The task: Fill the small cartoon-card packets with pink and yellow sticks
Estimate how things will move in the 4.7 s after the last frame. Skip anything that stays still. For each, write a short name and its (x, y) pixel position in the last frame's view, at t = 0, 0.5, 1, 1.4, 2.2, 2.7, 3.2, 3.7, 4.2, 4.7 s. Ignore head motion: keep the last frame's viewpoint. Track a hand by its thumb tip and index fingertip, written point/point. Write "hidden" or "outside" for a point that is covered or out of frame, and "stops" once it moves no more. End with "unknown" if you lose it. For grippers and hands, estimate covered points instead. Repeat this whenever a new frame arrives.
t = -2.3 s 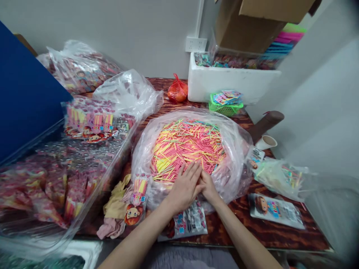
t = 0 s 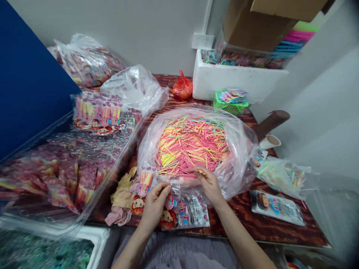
cartoon-card packet: (170, 204) (163, 202) (165, 203) (168, 203) (170, 203) (169, 204) (170, 200) (169, 201) (166, 203) (159, 199)
bunch of pink and yellow sticks: (199, 173) (196, 173) (193, 171) (194, 172) (194, 171) (193, 171) (200, 157) (194, 161) (175, 175) (161, 191)
left hand: (171, 187)/(171, 190) (163, 183)/(166, 182) (167, 185)/(171, 184) (168, 185)/(172, 185) (172, 185)/(177, 187) (170, 187)/(174, 188) (170, 186)/(174, 188) (171, 185)/(175, 188) (170, 186)/(174, 187) (159, 187)/(163, 186)
right hand: (195, 172)/(189, 171) (193, 174)/(187, 172) (189, 171)/(182, 170) (188, 173)/(182, 171) (189, 171)/(183, 170) (188, 171)/(183, 171) (197, 159)/(197, 163) (195, 152)/(192, 154) (173, 176)/(170, 174) (173, 177)/(166, 179)

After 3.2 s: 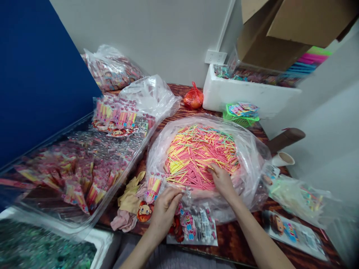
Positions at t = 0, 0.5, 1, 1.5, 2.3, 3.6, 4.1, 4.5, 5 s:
cartoon-card packet: (178, 211) (178, 212) (174, 213) (168, 208) (153, 189) (149, 201) stops
bunch of pink and yellow sticks: (210, 169) (207, 173) (189, 185) (173, 200) hidden hidden hidden hidden hidden
left hand: (180, 196)/(184, 199) (181, 195)/(185, 198) (180, 195)/(184, 198) (169, 196)/(173, 195) (152, 188)/(151, 180) (201, 202)/(200, 180) unknown
right hand: (207, 170)/(207, 174) (209, 164)/(205, 165) (187, 186)/(183, 183) (186, 187)/(179, 188) (185, 158)/(184, 158) (202, 188)/(200, 191) (203, 188)/(200, 189) stops

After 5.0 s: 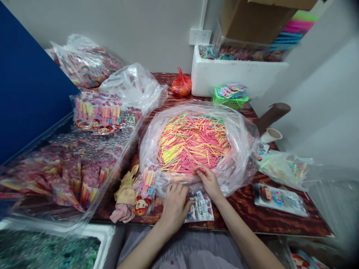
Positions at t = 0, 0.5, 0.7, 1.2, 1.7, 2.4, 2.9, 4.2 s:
cartoon-card packet: (194, 208) (192, 204) (183, 200) (171, 199) (170, 201) (165, 204) (165, 203) (160, 198)
bunch of pink sticks: (201, 170) (201, 170) (201, 170) (200, 169) (199, 163) (196, 163) (176, 169) (164, 193)
left hand: (192, 200)/(191, 193) (186, 194)/(192, 190) (179, 189)/(184, 186) (172, 185)/(173, 183) (171, 185)/(171, 187) (166, 186)/(168, 191) (164, 186)/(170, 186) (165, 194)/(170, 192)
right hand: (197, 171)/(195, 173) (198, 170)/(196, 171) (198, 170)/(196, 171) (197, 171)/(195, 172) (196, 164)/(195, 163) (193, 160)/(193, 159) (172, 170)/(167, 173) (195, 160)/(192, 161)

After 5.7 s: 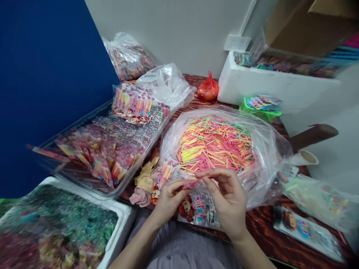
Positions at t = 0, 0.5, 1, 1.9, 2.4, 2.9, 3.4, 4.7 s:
cartoon-card packet: (188, 193) (185, 189) (175, 181) (167, 177) (168, 172) (167, 179) stops
cartoon-card packet: (202, 210) (202, 210) (202, 210) (202, 210) (202, 210) (202, 210) (203, 213) (187, 199)
bunch of pink sticks: (191, 185) (186, 186) (175, 178) (169, 173) stops
bunch of yellow sticks: hidden hidden hidden (194, 146) (208, 148) (212, 161) (217, 174) (217, 174)
left hand: (191, 190)/(193, 192) (190, 191)/(192, 191) (176, 182)/(177, 183) (167, 178)/(164, 163) (174, 174)/(164, 156) (219, 182)/(221, 164) (203, 201)/(205, 197) (190, 182)/(191, 179)
right hand: (205, 181)/(206, 177) (198, 180)/(196, 176) (194, 170)/(186, 166) (193, 151)/(192, 152) (204, 152)/(205, 154) (211, 172)/(207, 169) (212, 174)/(209, 175) (213, 174)/(209, 173)

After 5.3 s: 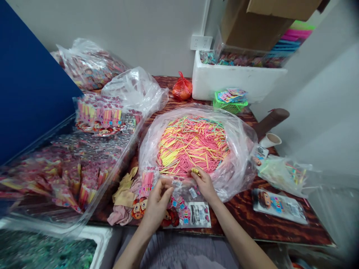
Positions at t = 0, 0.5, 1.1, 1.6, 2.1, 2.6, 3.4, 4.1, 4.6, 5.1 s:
cartoon-card packet: (174, 202) (172, 203) (172, 203) (170, 202) (168, 204) (164, 214) (138, 199) (140, 192) (140, 191) (139, 201)
bunch of yellow sticks: (196, 172) (202, 165) (181, 171) (175, 181) (166, 197) (153, 194) (137, 191) (140, 185) stops
left hand: (172, 187)/(171, 188) (166, 187)/(171, 186) (167, 189)/(173, 188) (163, 188)/(167, 186) (158, 194)/(162, 191) (168, 209)/(171, 203) (131, 182)/(134, 182) (144, 186)/(133, 172) (147, 186)/(144, 173) (163, 181)/(164, 170)
right hand: (192, 173)/(188, 172) (198, 164)/(196, 163) (175, 170)/(174, 170) (176, 180)/(173, 173) (172, 190)/(167, 193) (167, 207)/(157, 210) (192, 171)/(188, 171) (188, 168)/(191, 163) (193, 162)/(191, 161) (197, 158)/(197, 158)

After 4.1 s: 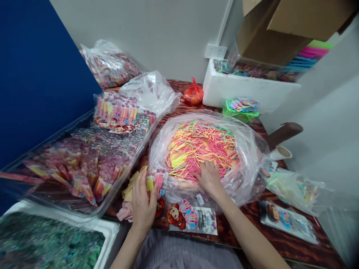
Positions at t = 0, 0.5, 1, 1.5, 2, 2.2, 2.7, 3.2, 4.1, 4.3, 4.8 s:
cartoon-card packet: (149, 191) (149, 190) (148, 199) stops
cartoon-card packet: (192, 217) (192, 217) (192, 217) (192, 217) (192, 217) (192, 217) (195, 219) (193, 216) (175, 205) stops
bunch of pink sticks: hidden hidden (210, 160) (203, 168) (203, 170) (204, 172) (210, 177) stops
left hand: (155, 185)/(146, 170) (158, 185)/(156, 172) (176, 182)/(176, 171) (194, 179)/(196, 171) (193, 177)/(192, 163) (203, 178)/(197, 157) (198, 208)/(199, 200) (193, 200)/(195, 190) (181, 184)/(178, 194) (183, 188)/(181, 194) (181, 187)/(179, 194)
right hand: (196, 172)/(200, 168) (201, 166)/(199, 166) (207, 163)/(207, 163) (202, 170)/(197, 169) (203, 169)/(198, 172) (202, 171)/(199, 173) (207, 177)/(204, 177) stops

